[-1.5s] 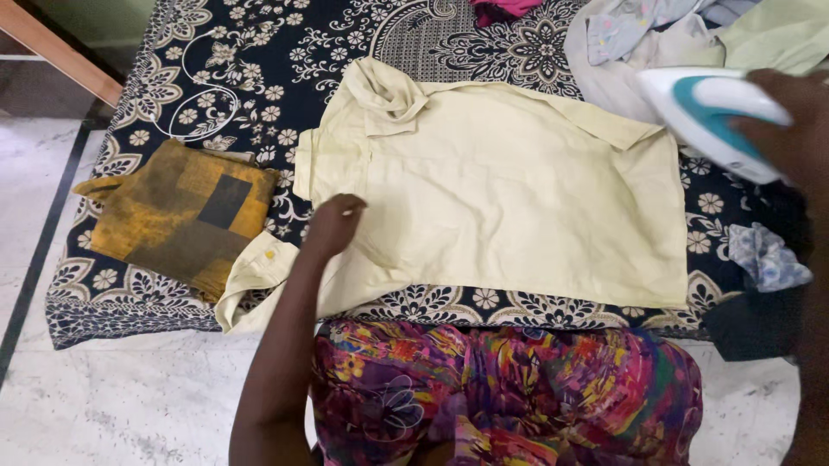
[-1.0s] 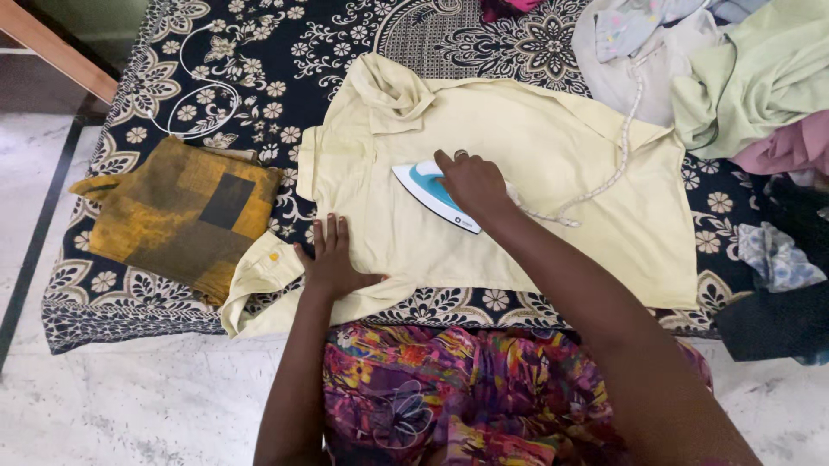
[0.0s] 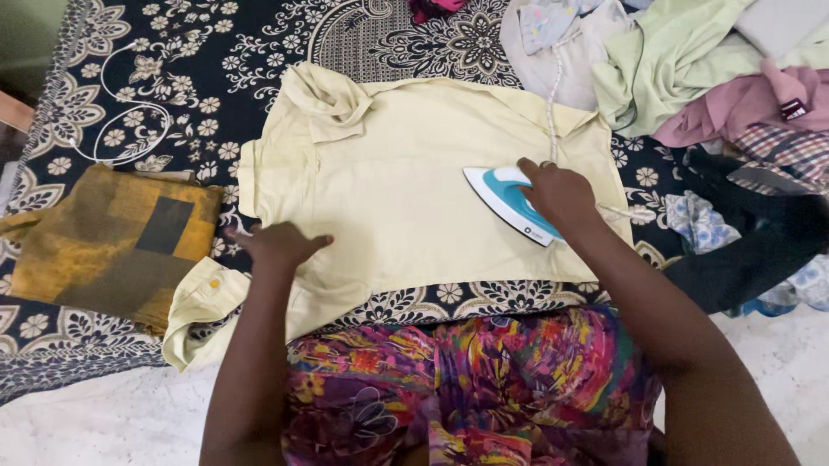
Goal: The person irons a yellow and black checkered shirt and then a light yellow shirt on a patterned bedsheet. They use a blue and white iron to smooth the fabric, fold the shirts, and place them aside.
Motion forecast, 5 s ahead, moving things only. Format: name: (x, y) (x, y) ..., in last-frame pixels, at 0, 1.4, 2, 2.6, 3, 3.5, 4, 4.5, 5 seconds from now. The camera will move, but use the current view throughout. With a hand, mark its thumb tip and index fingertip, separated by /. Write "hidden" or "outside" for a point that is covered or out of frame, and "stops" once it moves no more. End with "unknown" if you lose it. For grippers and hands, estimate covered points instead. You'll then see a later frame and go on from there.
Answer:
blue and white iron: (518, 202) (546, 194) (482, 173) (426, 203) (421, 197) (378, 144) (406, 113) (517, 114) (581, 113)
light yellow shirt: (427, 188) (419, 188) (421, 181) (437, 171) (438, 192) stops
left hand: (329, 244)/(287, 246) (352, 149)/(325, 115) (351, 143)/(334, 121) (333, 152)/(310, 132) (336, 162)/(315, 139) (311, 169)/(294, 139) (336, 144)/(320, 124) (376, 147)/(351, 129) (416, 147)/(395, 121)
right hand: (517, 191)/(519, 165) (551, 178)/(560, 143) (493, 164)/(486, 132) (566, 107)/(579, 70) (447, 208)/(436, 160) (395, 136)/(367, 112) (418, 107)/(399, 78) (540, 106)/(521, 77) (607, 109)/(588, 81)

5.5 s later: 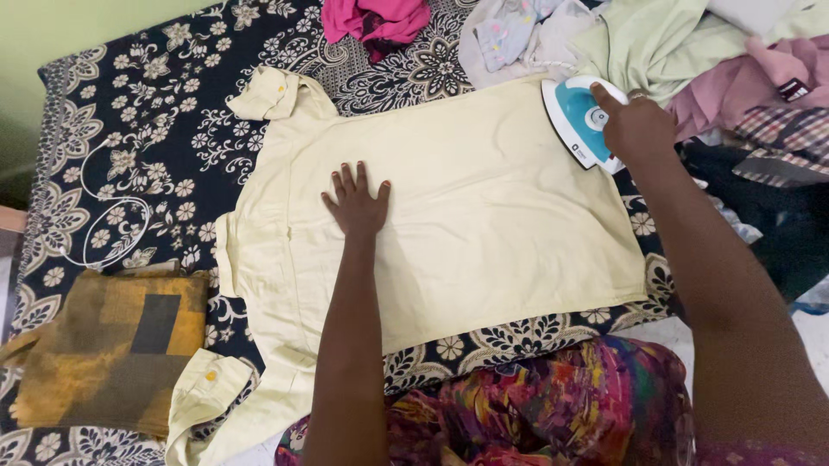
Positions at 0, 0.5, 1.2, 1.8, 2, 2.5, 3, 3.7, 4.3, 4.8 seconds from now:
blue and white iron: (583, 120) (633, 157) (642, 161) stops
light yellow shirt: (434, 220) (434, 220) (417, 219) (402, 186) (408, 188) (412, 226) (408, 221) (402, 231) (395, 241) (398, 247)
left hand: (387, 185)/(359, 164) (309, 296)/(276, 261) (176, 399)/(175, 382) (202, 178)/(150, 154) (262, 268)/(230, 268) (243, 334)/(240, 333) (357, 281)/(351, 253) (344, 267)/(327, 240) (337, 266)/(336, 258) (292, 278)/(266, 267)
right hand: (620, 117)/(596, 89) (649, 183)/(645, 146) (623, 302)/(616, 292) (571, 148)/(582, 144) (562, 219)/(563, 200) (608, 241)/(594, 237) (225, 259)/(202, 238) (434, 149)/(407, 156) (500, 217)/(492, 192) (576, 209)/(566, 206)

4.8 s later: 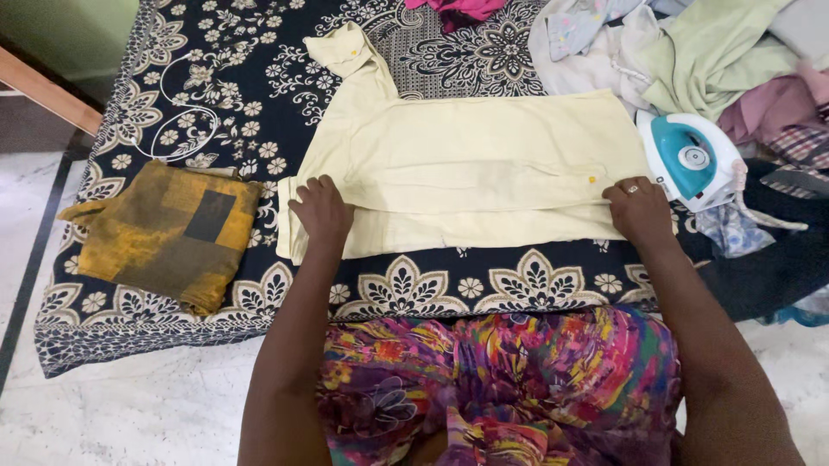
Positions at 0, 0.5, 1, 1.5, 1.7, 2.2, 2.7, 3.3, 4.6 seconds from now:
blue and white iron: (688, 158) (688, 158) (673, 164) (467, 189) (446, 209) (567, 217) (663, 218) (682, 190) (682, 190)
light yellow shirt: (466, 175) (470, 170) (468, 169) (465, 150) (465, 150) (465, 150) (465, 150) (471, 126) (437, 170)
left hand: (345, 207)/(325, 191) (369, 228)/(354, 228) (375, 196)/(366, 195) (393, 199)/(391, 177) (384, 201)/(380, 177) (387, 202)/(380, 176) (386, 204)/(380, 178) (344, 111)/(323, 98) (375, 182)/(368, 181)
right hand: (615, 202)/(607, 197) (639, 216)/(620, 206) (688, 145)/(719, 128) (484, 183)/(457, 144) (457, 192)/(431, 170) (583, 213)/(568, 174) (685, 211)/(672, 174) (579, 99)/(563, 81) (391, 133)/(387, 120)

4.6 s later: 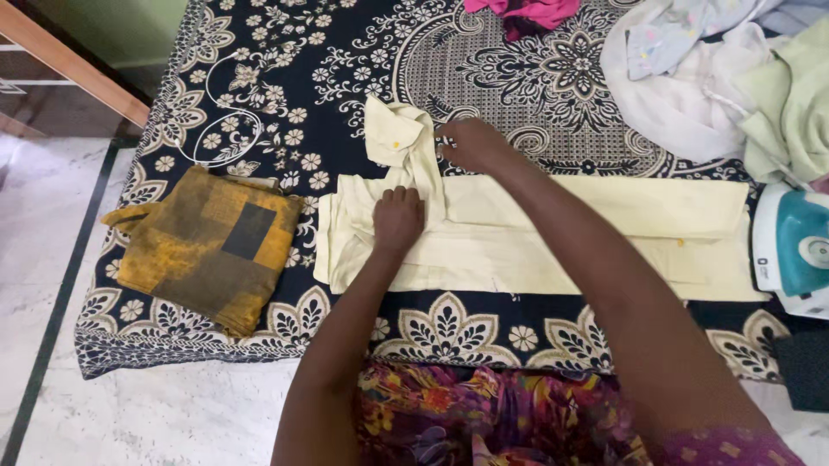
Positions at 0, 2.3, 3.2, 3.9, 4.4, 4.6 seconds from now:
blue and white iron: (797, 249) (797, 249) (797, 249) (797, 249) (807, 255) outside
light yellow shirt: (518, 239) (539, 255) (528, 248) (531, 236) (522, 232) (522, 232)
left hand: (421, 204)/(413, 202) (483, 209)/(492, 201) (430, 178)/(426, 148) (403, 190)/(400, 182) (468, 219)/(445, 183) (445, 232)/(417, 187)

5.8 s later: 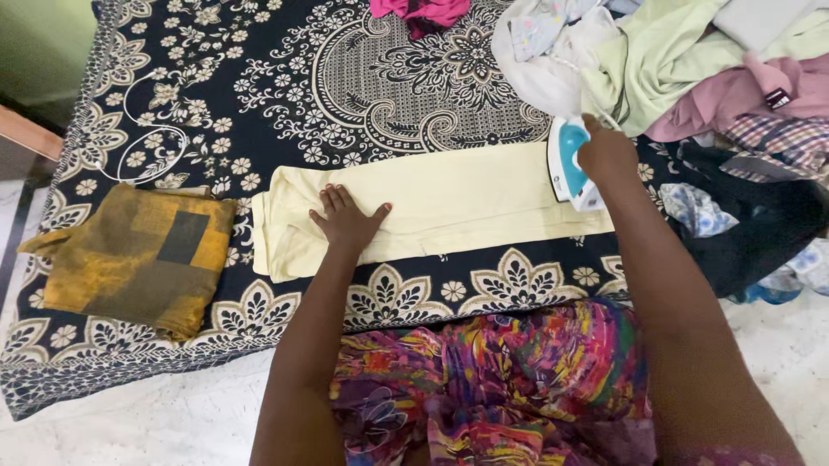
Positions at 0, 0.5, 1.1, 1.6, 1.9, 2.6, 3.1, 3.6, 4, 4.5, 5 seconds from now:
blue and white iron: (576, 162) (633, 189) (510, 182) (679, 178) stops
light yellow shirt: (440, 205) (440, 205) (440, 205) (440, 205) (440, 205) (430, 208) (397, 208) (412, 206) (420, 208) (409, 209) (363, 212)
left hand: (389, 206)/(336, 184) (374, 204)/(341, 181) (358, 205)/(339, 181) (439, 191)/(407, 164) (511, 210)/(484, 175) (498, 191)/(476, 167) (444, 163)/(448, 164) (494, 119)/(526, 127) (508, 123)/(498, 130) (442, 121)/(444, 117) (285, 206)/(291, 201)
right hand: (589, 149)/(583, 114) (638, 176)/(628, 137) (519, 175)/(508, 139) (687, 171)/(694, 137) (605, 208)/(640, 211) (570, 164)/(571, 158) (445, 230)/(439, 195) (543, 150)/(540, 125) (561, 134)/(546, 128) (542, 136)/(526, 128) (418, 236)/(422, 197)

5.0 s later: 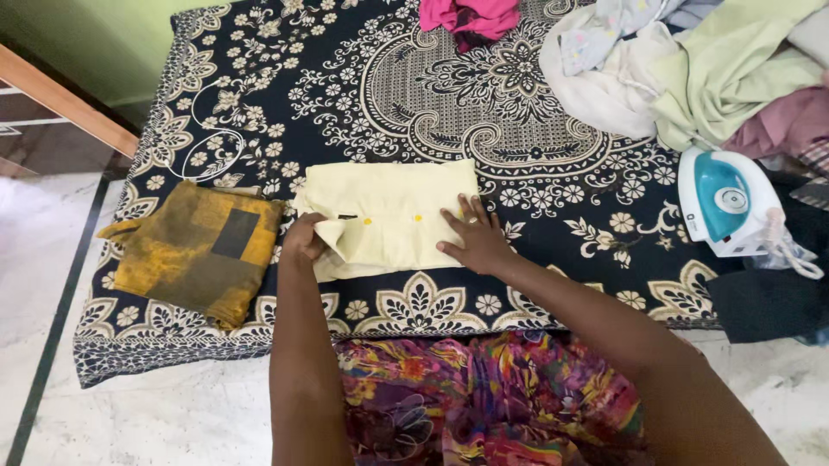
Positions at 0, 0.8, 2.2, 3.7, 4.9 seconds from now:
blue and white iron: (727, 199) (686, 193) (443, 178) (597, 219) (496, 227)
light yellow shirt: (391, 216) (430, 210) (430, 210) (570, 89) (467, 206)
left hand: (318, 206)/(324, 202) (419, 224)/(395, 184) (384, 250)/(362, 190) (491, 119)/(510, 75) (480, 353)/(487, 281)
right hand: (441, 243)/(448, 205) (672, 179)/(712, 153) (464, 159)/(452, 131) (598, 208)/(603, 169) (523, 218)/(523, 178)

